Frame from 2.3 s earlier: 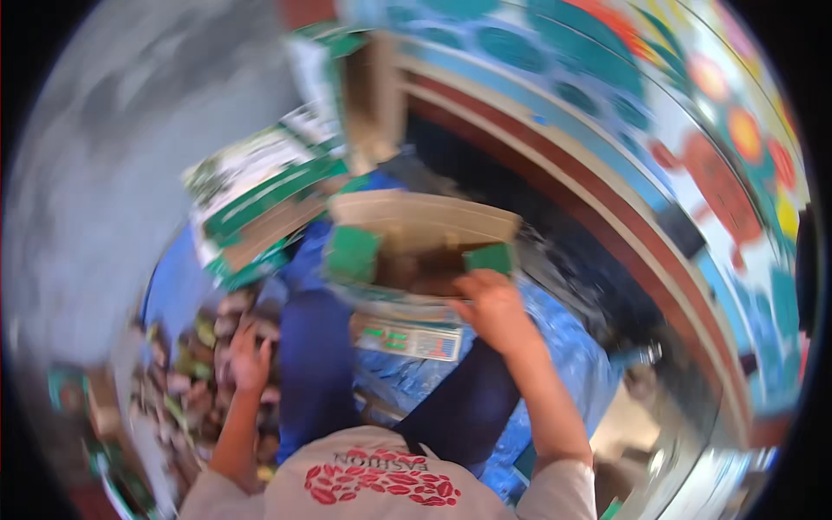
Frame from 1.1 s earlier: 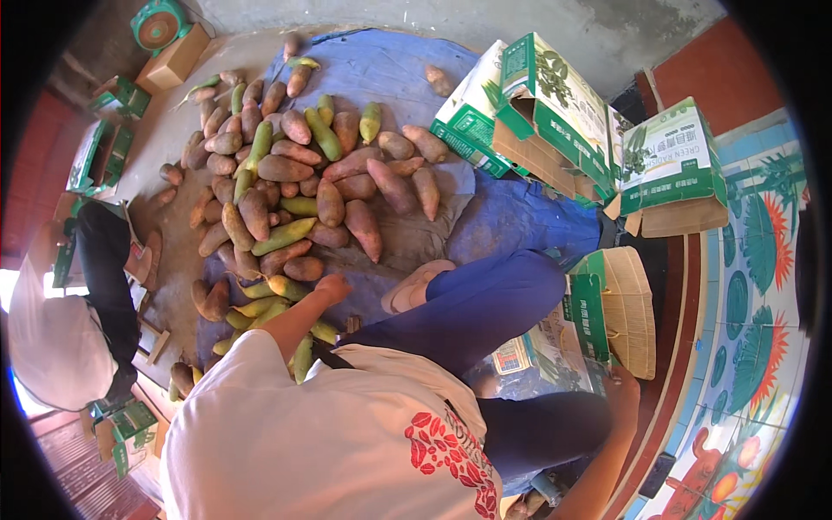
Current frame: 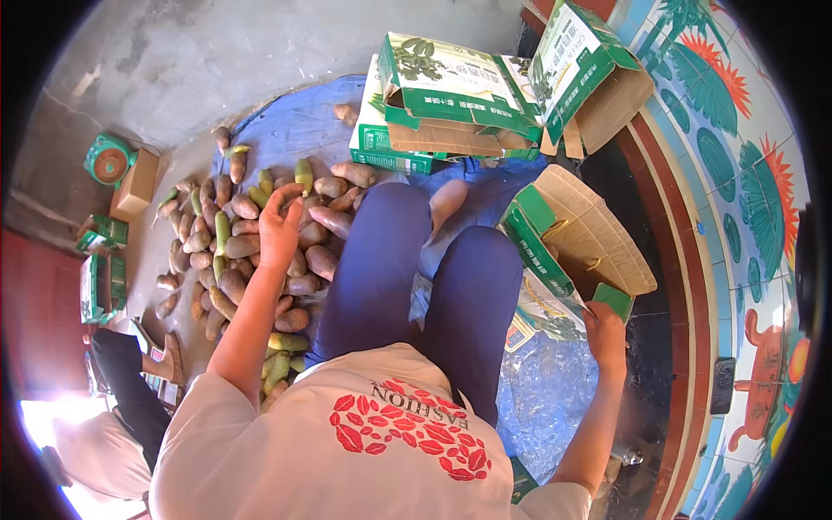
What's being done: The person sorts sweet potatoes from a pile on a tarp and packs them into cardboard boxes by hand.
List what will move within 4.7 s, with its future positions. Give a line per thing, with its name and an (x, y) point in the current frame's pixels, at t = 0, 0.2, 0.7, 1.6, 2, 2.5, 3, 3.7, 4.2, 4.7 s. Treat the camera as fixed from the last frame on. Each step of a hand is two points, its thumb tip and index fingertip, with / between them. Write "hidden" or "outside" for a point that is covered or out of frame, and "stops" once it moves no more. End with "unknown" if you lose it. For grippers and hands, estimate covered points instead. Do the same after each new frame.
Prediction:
large reddish-brown sweet potato: (312, 234) (312, 234) (312, 234) (312, 234) (312, 234) (312, 234) (312, 234) (312, 234) (312, 234) (284, 248)
left hand: (299, 201)/(301, 189) (329, 187)/(333, 174) (371, 191)/(374, 175) (334, 218)/(335, 201) (331, 218)/(332, 200) (334, 192)/(337, 173) (441, 186)/(448, 164) (300, 296)/(294, 285) (300, 309)/(286, 297) (306, 270)/(279, 261)
right hand: (586, 312)/(587, 306) (586, 314)/(588, 310) (591, 303)/(590, 299) (569, 274)/(581, 251) (590, 278)/(595, 270) (592, 281)/(598, 272) (595, 282)/(601, 275) (590, 260)/(592, 252) (516, 201)/(515, 194) (505, 214)/(503, 205)

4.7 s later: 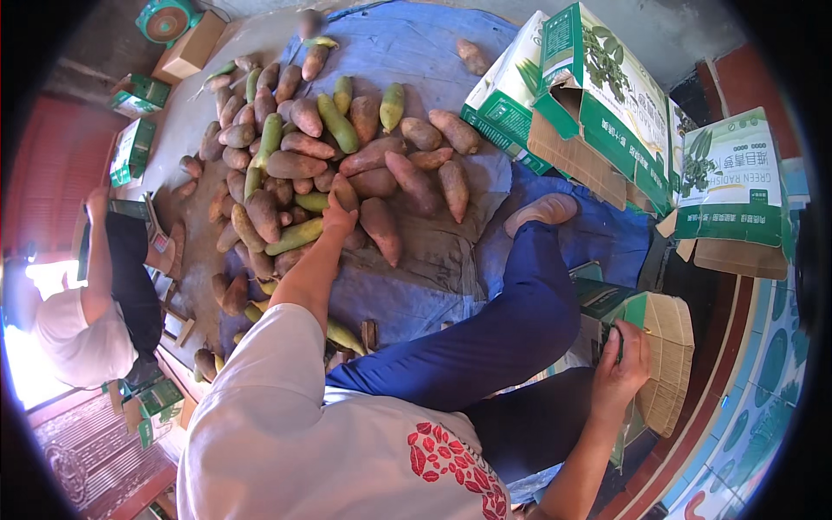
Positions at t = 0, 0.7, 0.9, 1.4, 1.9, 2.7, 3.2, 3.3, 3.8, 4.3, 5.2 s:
green and white cardboard box: (627, 357) (627, 357) (627, 357) (627, 357) (627, 357) (627, 357) (628, 369) (625, 359) (621, 384) (571, 482) (534, 479)
large reddish-brown sweet potato: (343, 194) (343, 197) (342, 198) (354, 212) (486, 201) (608, 378) (608, 378) (608, 378) (608, 378) hidden hidden
left hand: (357, 213)/(329, 190) (354, 215)/(326, 199) (359, 213)/(325, 201) (356, 206)/(353, 210) (479, 269)/(491, 193) (580, 374)/(625, 346) (594, 369)/(631, 361) (594, 368)/(623, 362) (588, 386)/(590, 385) (539, 496)/(540, 493) (555, 321)/(577, 311)
right hand: (616, 332)/(621, 324) (615, 339)/(620, 331) (615, 340)/(620, 332) (615, 335)/(620, 329) (557, 337)/(587, 298) (654, 395)/(656, 390) (675, 370)/(695, 368) (664, 365)/(682, 362) (642, 392)/(645, 396) (590, 508)/(592, 513) (563, 427)/(570, 424)

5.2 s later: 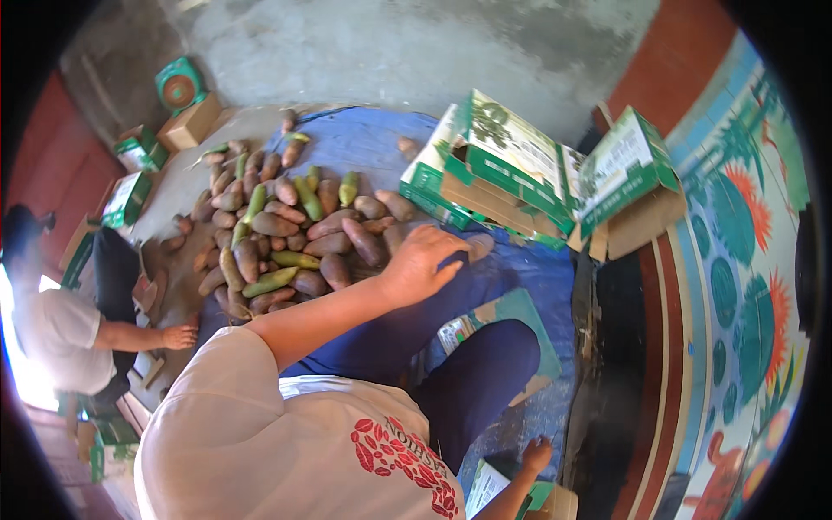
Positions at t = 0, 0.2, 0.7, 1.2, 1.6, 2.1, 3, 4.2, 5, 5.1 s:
green and white cardboard box: (514, 162) (514, 162) (514, 162) (514, 162) (514, 162) (514, 162) (509, 160) (537, 336) (545, 331) (544, 331)
left hand: (455, 266)/(465, 249) (384, 254)/(386, 238) (355, 273)/(355, 258) (349, 266)/(348, 251) (348, 266)/(348, 251) (413, 224)/(414, 208) (480, 161)/(481, 155) (543, 255)/(540, 251) (531, 262)/(527, 236) (525, 262)/(513, 237)
right hand: (533, 440)/(540, 437) (513, 450)/(515, 454) (515, 455)/(516, 459) (510, 440)/(511, 442) (516, 451)/(517, 451) (550, 479)/(551, 480) (564, 345)/(565, 340) (619, 388)/(602, 373) stops

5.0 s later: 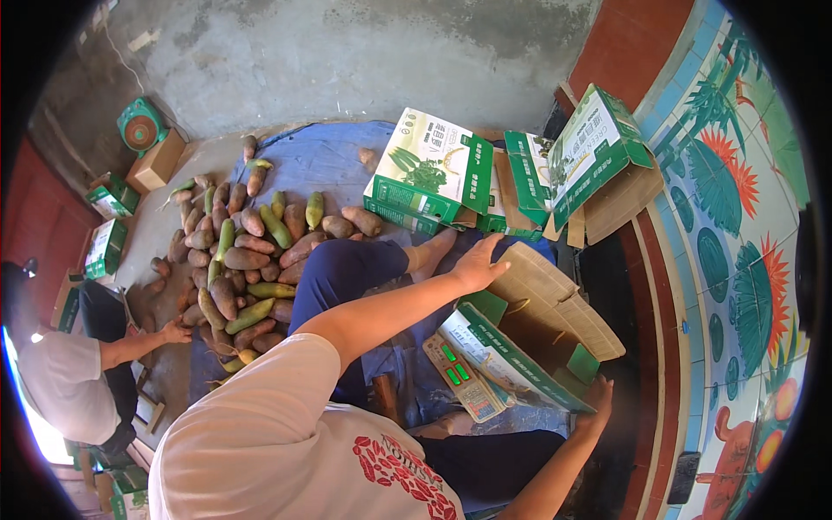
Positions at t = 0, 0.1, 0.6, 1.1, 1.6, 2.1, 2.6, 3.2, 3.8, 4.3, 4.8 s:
left hand: (507, 266)/(500, 239) (501, 267)/(487, 242) (501, 281)/(490, 268) (509, 274)/(499, 270) (482, 245)/(480, 229) (220, 252)/(74, 247) (130, 390)/(37, 374) (233, 445)/(74, 439) (332, 345)/(151, 359) (334, 262)/(325, 226) (283, 362)/(277, 344)
right hand: (613, 381)/(597, 372) (613, 379)/(597, 370) (610, 376)/(595, 370) (606, 366)/(593, 360) (617, 377)/(607, 376) (626, 383)/(622, 382) (626, 382)/(621, 382) (622, 387)/(619, 383) (620, 385)/(617, 384) (640, 387)/(643, 380) (541, 371)/(552, 357)

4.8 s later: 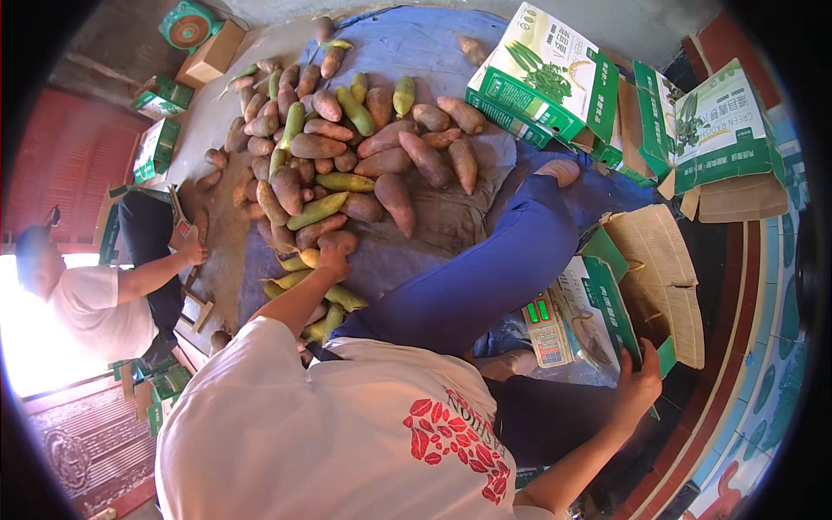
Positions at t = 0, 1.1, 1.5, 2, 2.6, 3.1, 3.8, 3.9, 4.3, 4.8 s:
green radish: (346, 298) (346, 298) (346, 298) (344, 266) (544, 161) (687, 334) hidden hidden hidden hidden
left hand: (349, 263)/(344, 243) (313, 275)/(304, 253) (323, 289)/(319, 273) (342, 269)/(331, 270) (428, 130)/(433, 142) (661, 282)/(647, 286) (648, 290)/(651, 278) (626, 234)/(633, 220) (392, 195)/(395, 185) (335, 301)/(339, 289)

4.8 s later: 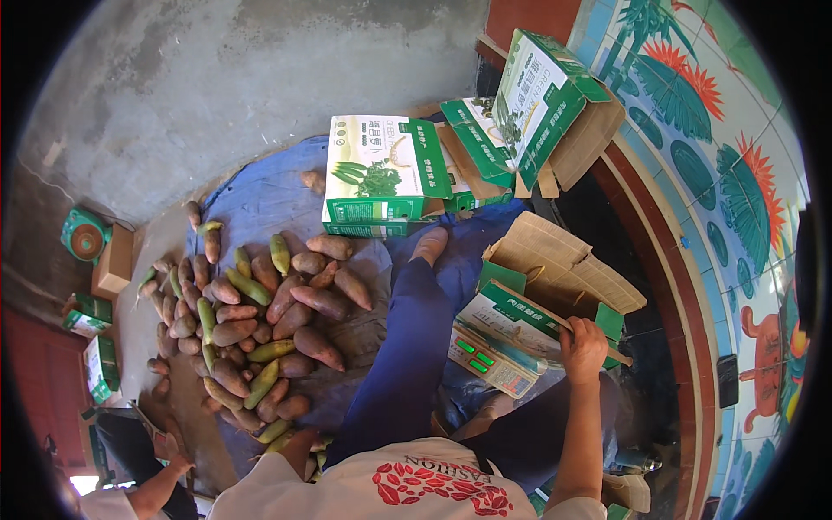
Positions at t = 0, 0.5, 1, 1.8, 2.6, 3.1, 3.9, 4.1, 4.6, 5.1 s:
green radish with long root: (313, 450) (313, 450) (290, 440) (289, 441) (409, 244) (562, 289) hidden hidden hidden hidden
left hand: (321, 449)/(319, 438) (328, 458)/(324, 438) (341, 459)/(346, 439) (338, 451)/(345, 436) (406, 262)/(385, 218) (551, 295)/(540, 264) (488, 276)/(492, 263) (396, 285)/(394, 277) (330, 383)/(323, 374) (323, 354)/(311, 335)

